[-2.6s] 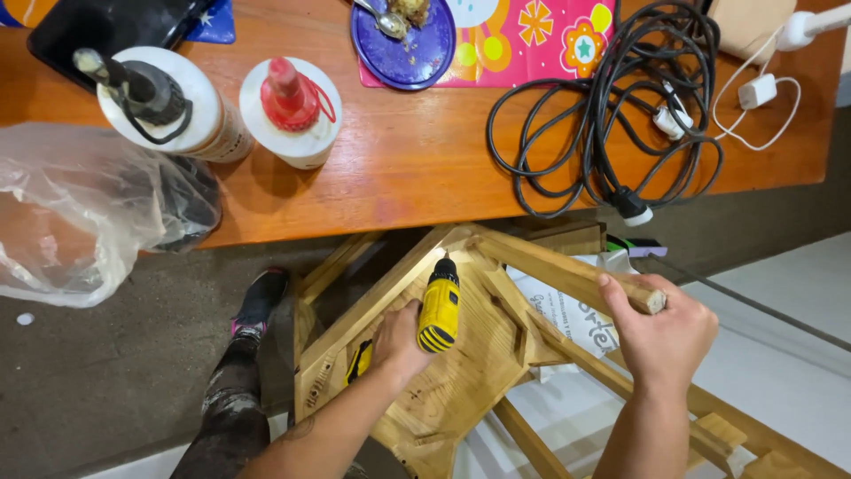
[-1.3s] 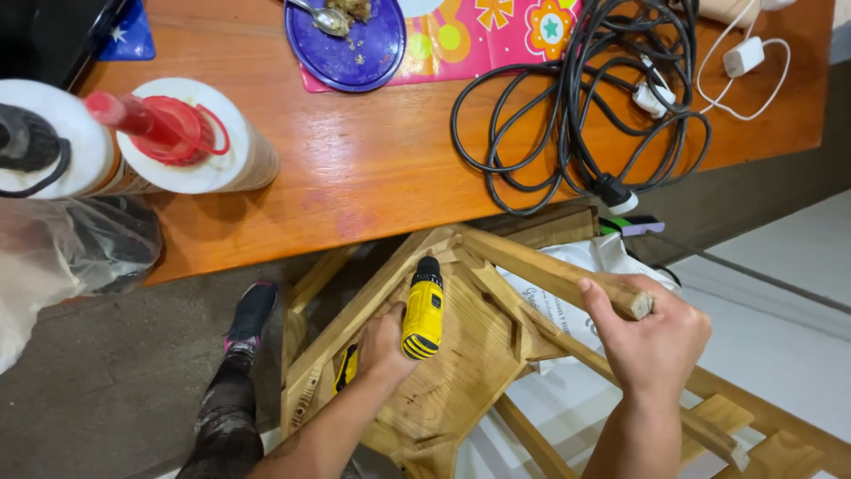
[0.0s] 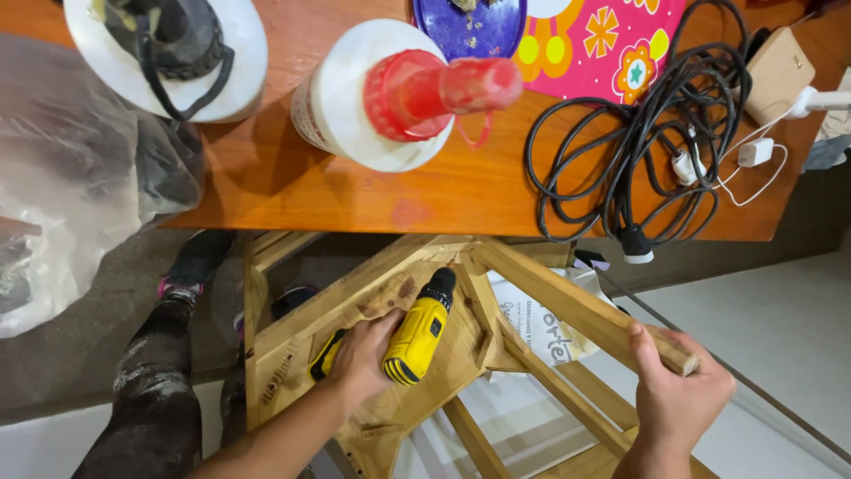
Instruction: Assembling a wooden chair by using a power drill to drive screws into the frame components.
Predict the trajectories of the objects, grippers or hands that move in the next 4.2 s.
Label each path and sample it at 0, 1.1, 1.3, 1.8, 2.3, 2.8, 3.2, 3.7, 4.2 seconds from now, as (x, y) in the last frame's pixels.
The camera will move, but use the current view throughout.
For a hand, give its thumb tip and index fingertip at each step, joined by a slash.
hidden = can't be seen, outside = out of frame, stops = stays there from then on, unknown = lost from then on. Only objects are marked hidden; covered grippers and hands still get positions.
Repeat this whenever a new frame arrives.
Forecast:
yellow cordless drill: (414, 338) (408, 331) (397, 326) (397, 335) (401, 343) (408, 332) stops
left hand: (395, 361)/(402, 332) (397, 366)/(402, 318) (410, 345)/(406, 323) (427, 364)/(425, 350) (427, 362)/(425, 361) (428, 349)/(433, 336) (429, 344)/(431, 329) (429, 343)/(430, 328) (425, 342)/(421, 327)

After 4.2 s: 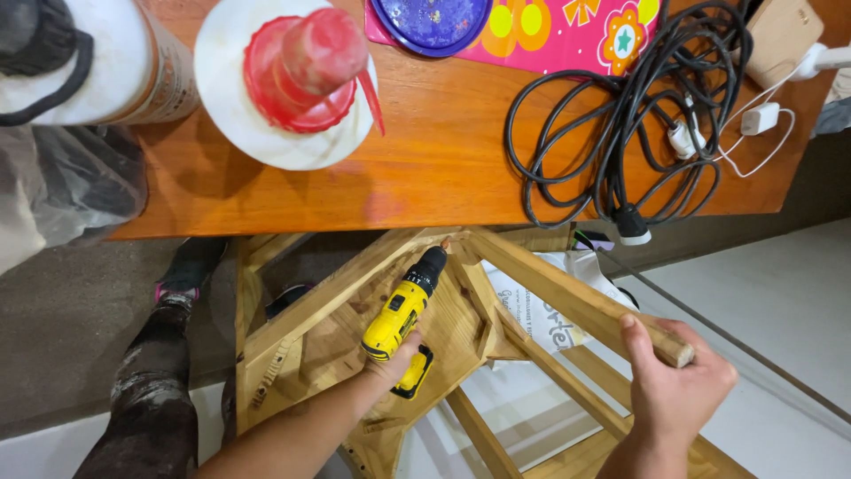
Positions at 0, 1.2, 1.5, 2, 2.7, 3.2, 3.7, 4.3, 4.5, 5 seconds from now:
yellow cordless drill: (396, 319) (390, 350) (343, 418) outside hidden hidden outside outside outside outside
left hand: (419, 332)/(415, 317) (395, 386)/(381, 357) (340, 448)/(339, 414) outside unknown
right hand: (630, 318)/(635, 323) (624, 302)/(636, 304) (615, 291)/(621, 298) (629, 352)/(692, 344) outside outside outside outside outside outside

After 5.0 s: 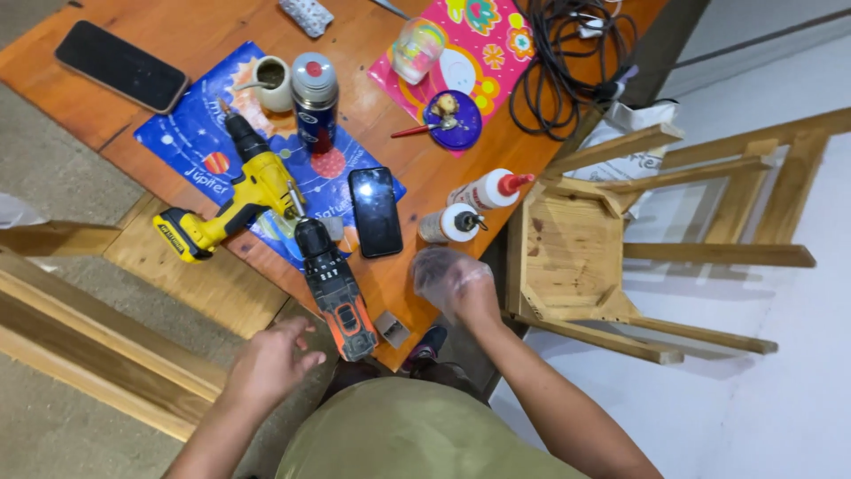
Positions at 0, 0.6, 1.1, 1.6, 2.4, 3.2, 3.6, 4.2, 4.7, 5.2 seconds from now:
orange and black cordless drill: (335, 293) (326, 298) (288, 313) (425, 327) (623, 347) (695, 310) (611, 288) (567, 258) stops
black screw: hidden (472, 473) hidden hidden (657, 263) (680, 227) (583, 214) (532, 190) stops
left hand: (321, 359)/(314, 331) (341, 315)/(326, 289) (280, 319)/(292, 310) unknown
right hand: (458, 282)/(453, 282) (456, 453)/(446, 450) outside (643, 442)/(634, 439) (667, 266)/(672, 258) (680, 231)/(678, 223) (589, 216)/(584, 213) (539, 199)/(530, 195) stops

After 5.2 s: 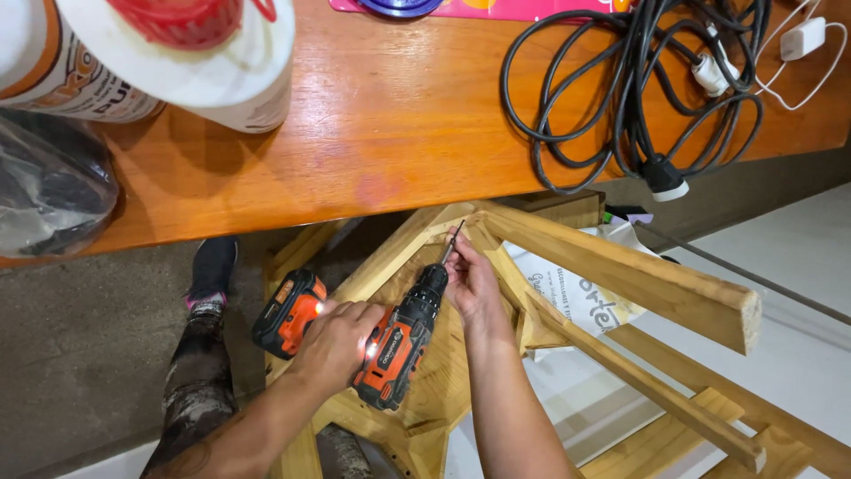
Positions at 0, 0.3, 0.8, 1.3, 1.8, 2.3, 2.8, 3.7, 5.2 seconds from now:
orange and black cordless drill: (399, 346) (398, 341) (391, 329) (399, 321) (405, 316) (371, 320) (334, 345) (328, 350) (336, 337)
black screw: hidden hidden hidden hidden hidden hidden hidden (466, 244) (438, 229)
left hand: (356, 343)/(380, 316) (374, 332)/(380, 321) (367, 323)/(386, 299) (371, 314)/(391, 294) (374, 309)/(394, 293) (359, 314)/(369, 287) (322, 353)/(333, 318) (323, 357)/(325, 332) (351, 360)/(352, 316)
right hand: (454, 240)/(450, 230) (461, 241)/(459, 232) (479, 229)/(499, 228) (483, 236)/(497, 242) (491, 243)/(493, 251) (502, 256)/(500, 263) (435, 271)/(435, 256) (459, 230)/(466, 236) (439, 227)/(444, 227)

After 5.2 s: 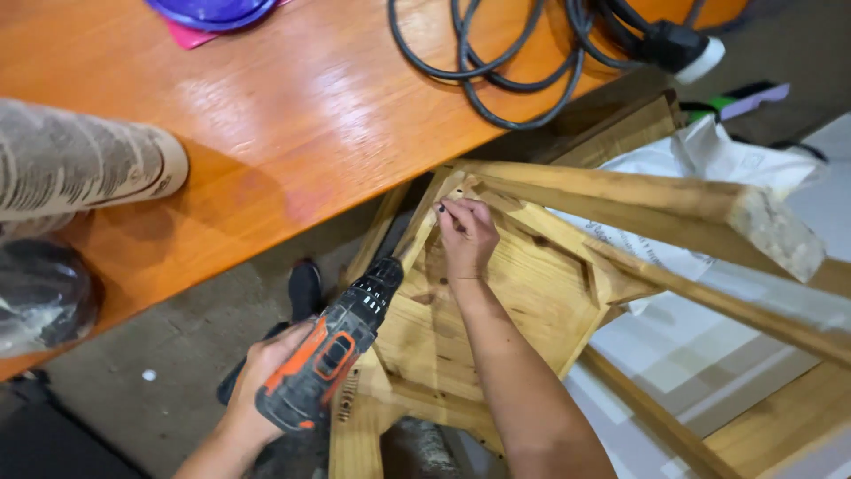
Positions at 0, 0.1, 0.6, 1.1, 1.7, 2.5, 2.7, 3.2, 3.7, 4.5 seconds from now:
orange and black cordless drill: (326, 353) (330, 345) (360, 303) (375, 298) (421, 304) (396, 311) (382, 333) (355, 298) (364, 302) (371, 309)
black screw: (441, 208) (440, 210) (436, 215) (437, 215) hidden hidden hidden (498, 228) stops
left hand: (344, 372)/(342, 327) (348, 362)/(348, 315) (372, 324)/(373, 294) (367, 324)/(371, 305) (386, 306)/(378, 284) (365, 294)/(351, 280) (345, 338)/(343, 309) (344, 317)/(360, 297) (355, 323)/(374, 297) (360, 321)/(357, 317)
right hand: (439, 206)/(443, 205) (437, 207)/(443, 204) (437, 207)/(440, 210) (437, 209)/(442, 210) (491, 318)/(494, 286) (504, 311)/(483, 325) (498, 310)/(456, 289) (504, 231)/(502, 223) (605, 220)/(530, 183) (594, 217)/(523, 187)

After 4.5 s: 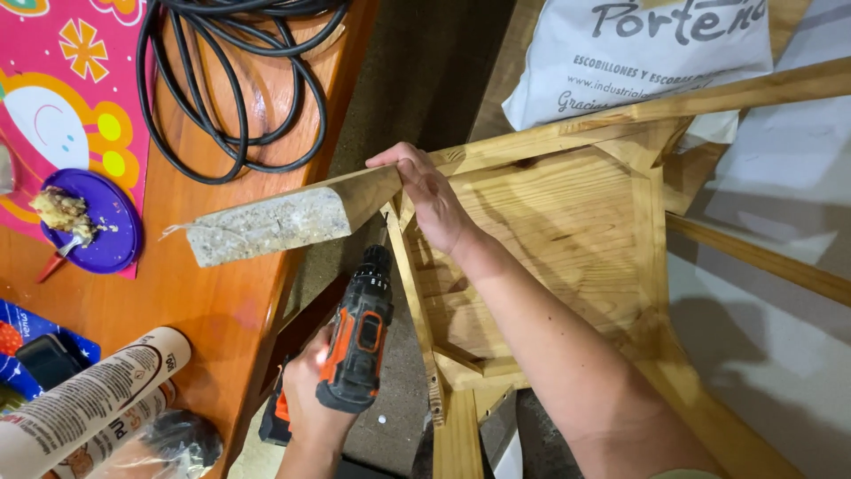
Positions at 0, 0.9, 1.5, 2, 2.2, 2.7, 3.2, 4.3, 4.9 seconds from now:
orange and black cordless drill: (356, 335) (376, 317) (375, 307) (409, 306) (406, 308) (352, 463) outside outside outside
left hand: (351, 351)/(348, 349) (364, 337)/(353, 323) (376, 319)/(371, 317) (416, 331)/(393, 327) (403, 337)/(394, 320) (353, 474)/(347, 446) outside outside outside
right hand: (406, 159)/(369, 169) (406, 157)/(370, 169) (407, 155)/(371, 168) (403, 166)/(375, 165) (417, 159)/(405, 131) (536, 339)/(540, 339) (549, 458)/(555, 458) outside outside

